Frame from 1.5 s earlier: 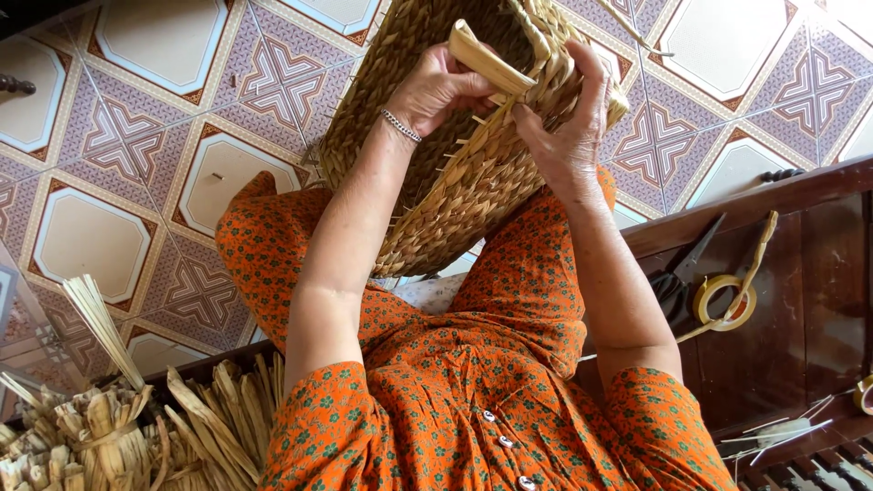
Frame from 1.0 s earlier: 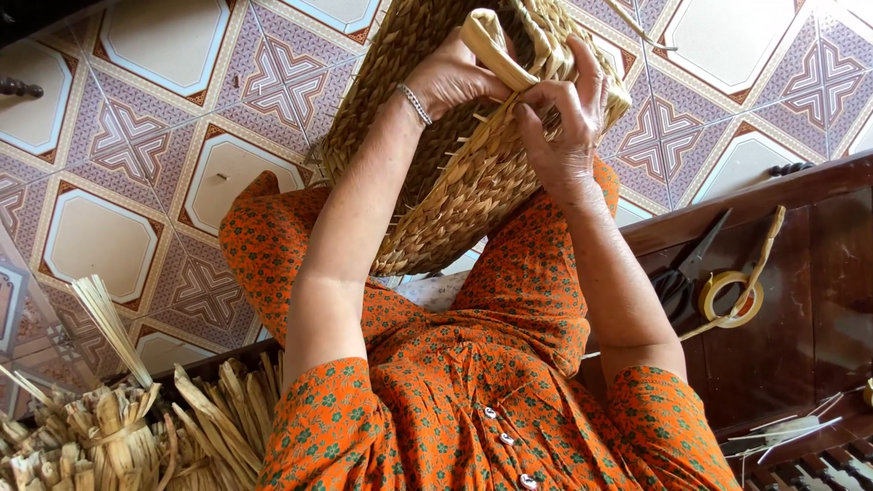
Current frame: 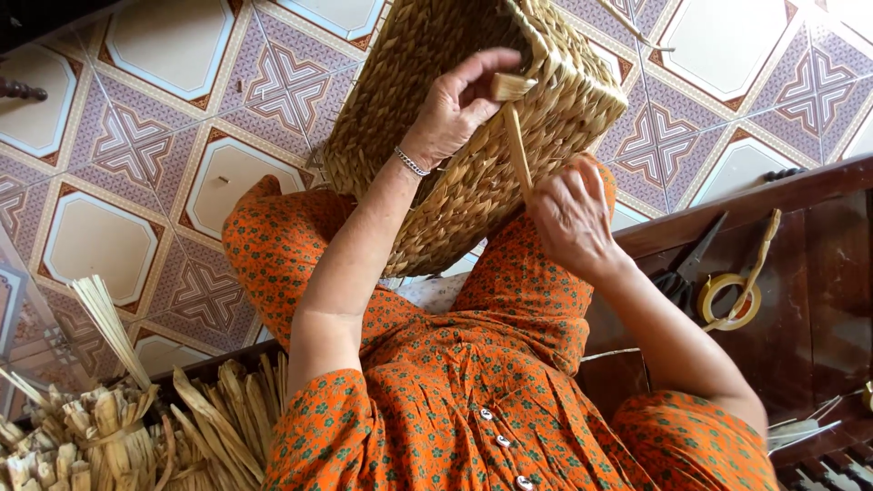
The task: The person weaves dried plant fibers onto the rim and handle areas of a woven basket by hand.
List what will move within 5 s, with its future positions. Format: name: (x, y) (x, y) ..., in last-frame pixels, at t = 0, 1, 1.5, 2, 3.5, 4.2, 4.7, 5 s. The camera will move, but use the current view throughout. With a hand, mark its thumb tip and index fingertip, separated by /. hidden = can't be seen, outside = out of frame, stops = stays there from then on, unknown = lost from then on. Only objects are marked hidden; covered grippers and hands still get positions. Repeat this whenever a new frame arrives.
woven rectangular basket: (471, 136) (471, 122) (464, 119) (463, 130) (466, 136) (468, 135) (467, 136) (463, 129)
dried fiber weaving strand: (514, 130) (513, 158) (457, 155) (450, 56) (471, 85) (487, 111) (517, 154) (510, 161)
left hand: (500, 101)/(517, 60) (517, 96)/(506, 98) (477, 90)/(494, 76) (445, 37)/(387, 5) (495, 104)/(497, 76) (495, 111)/(497, 94) (487, 124)/(495, 105) (506, 114)/(493, 115)
right hand: (535, 202)/(533, 198) (507, 173)/(516, 187) (507, 165)/(516, 175) (501, 121)/(573, 37) (508, 115)/(536, 97) (514, 144)/(521, 152) (546, 216)/(545, 215) (522, 201)/(538, 190)

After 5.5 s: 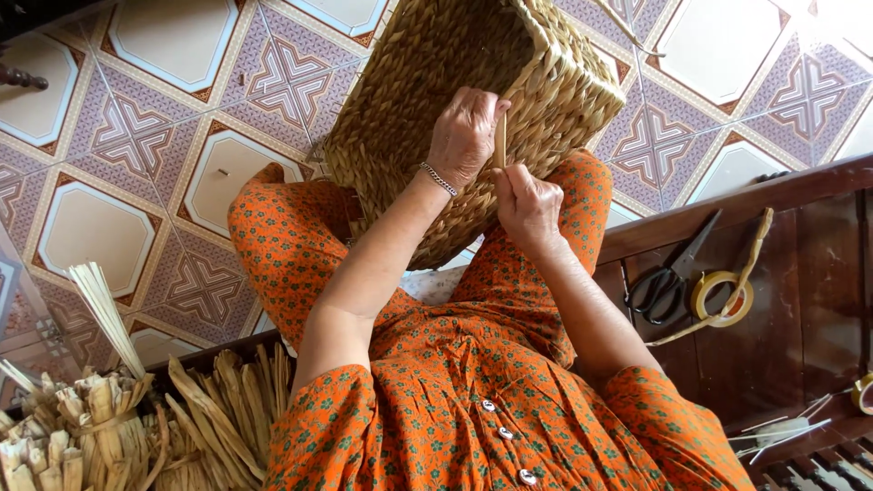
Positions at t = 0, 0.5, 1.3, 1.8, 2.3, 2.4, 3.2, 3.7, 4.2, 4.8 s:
woven rectangular basket: (464, 116) (466, 118) (463, 130) (463, 133) (467, 133) (467, 133) (467, 132) (462, 128) (466, 120) (467, 119)
dried fiber weaving strand: (501, 143) (489, 159) (477, 96) (475, 95) (474, 98) (476, 97) (479, 97) (488, 158) (493, 150) (488, 140)
left hand: (507, 104)/(494, 107) (497, 151)/(494, 103) (430, 86)/(445, 69) (458, 98)/(462, 79) (475, 121)/(474, 96) (479, 120)/(480, 93) (476, 110)/(483, 103) (472, 130)/(487, 110) (490, 117)/(484, 111) (463, 134)/(484, 104)
right hand: (498, 169)/(508, 186) (480, 182)/(507, 195) (494, 123)/(582, 46) (509, 124)/(584, 47) (509, 126)/(584, 53) (508, 126)/(582, 54) (491, 118)/(497, 122) (499, 202)/(500, 203) (497, 152)/(499, 163) (488, 168)/(495, 176)

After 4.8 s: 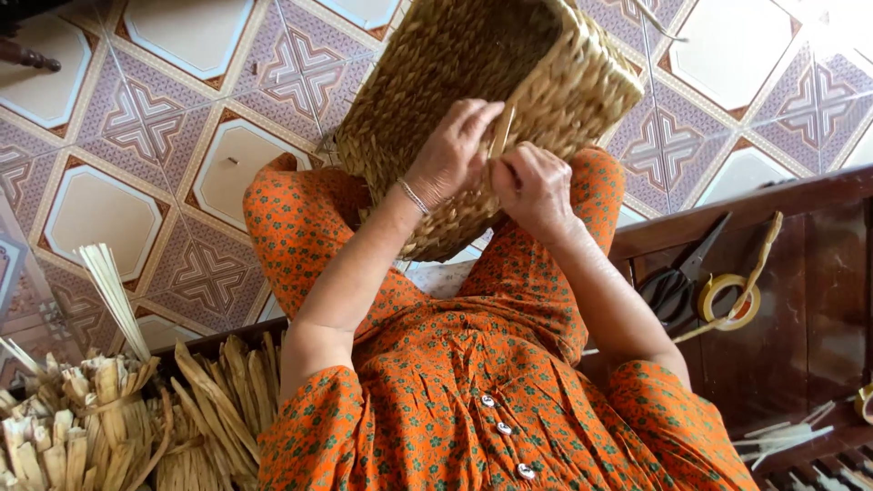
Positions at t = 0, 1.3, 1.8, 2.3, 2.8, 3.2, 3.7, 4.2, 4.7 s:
dried fiber weaving strand: (501, 134) (486, 98) (494, 103) (495, 107) (496, 123) (490, 149) (493, 138) (495, 145) (468, 126)
left hand: (476, 127)/(498, 97) (472, 104)/(475, 82) (492, 120)/(492, 95) (490, 118)/(491, 93) (482, 114)/(488, 100) (490, 125)/(494, 109) (481, 128)/(483, 109) (485, 127)/(483, 125) (485, 119)/(478, 130)
right hand: (500, 161)/(506, 169) (524, 121)/(566, 36) (525, 127)/(565, 39) (508, 134)/(551, 81) (500, 160)/(505, 160) (500, 189)/(502, 182) (490, 156)/(498, 168) (489, 165)/(495, 184) (488, 131)/(488, 131)

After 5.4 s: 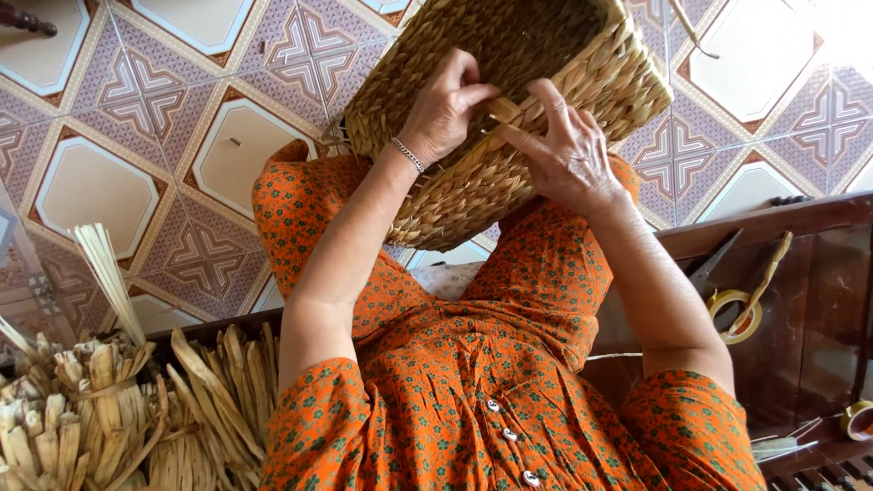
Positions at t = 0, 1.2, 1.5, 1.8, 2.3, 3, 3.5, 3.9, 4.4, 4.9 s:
dried fiber weaving strand: (502, 109) (500, 115) (501, 117) (506, 117) (505, 142) (500, 142) (499, 136) (484, 119) (489, 129) (496, 131)
left hand: (477, 95)/(498, 92) (493, 129)/(498, 107) (495, 127)/(503, 104) (487, 119)/(495, 117) (496, 131)/(491, 129) (487, 134)/(489, 130) (487, 146)/(488, 133) (481, 119)/(487, 124) (490, 123)/(488, 122) (489, 123)/(493, 125)
right hand: (536, 150)/(502, 132) (535, 163)/(518, 137) (509, 152)/(519, 132) (510, 148)/(514, 139) (512, 159)/(523, 153) (502, 158)/(507, 171) (491, 144)/(501, 165) (533, 112)/(563, 65) (502, 141)/(554, 68) (505, 139)/(553, 70)

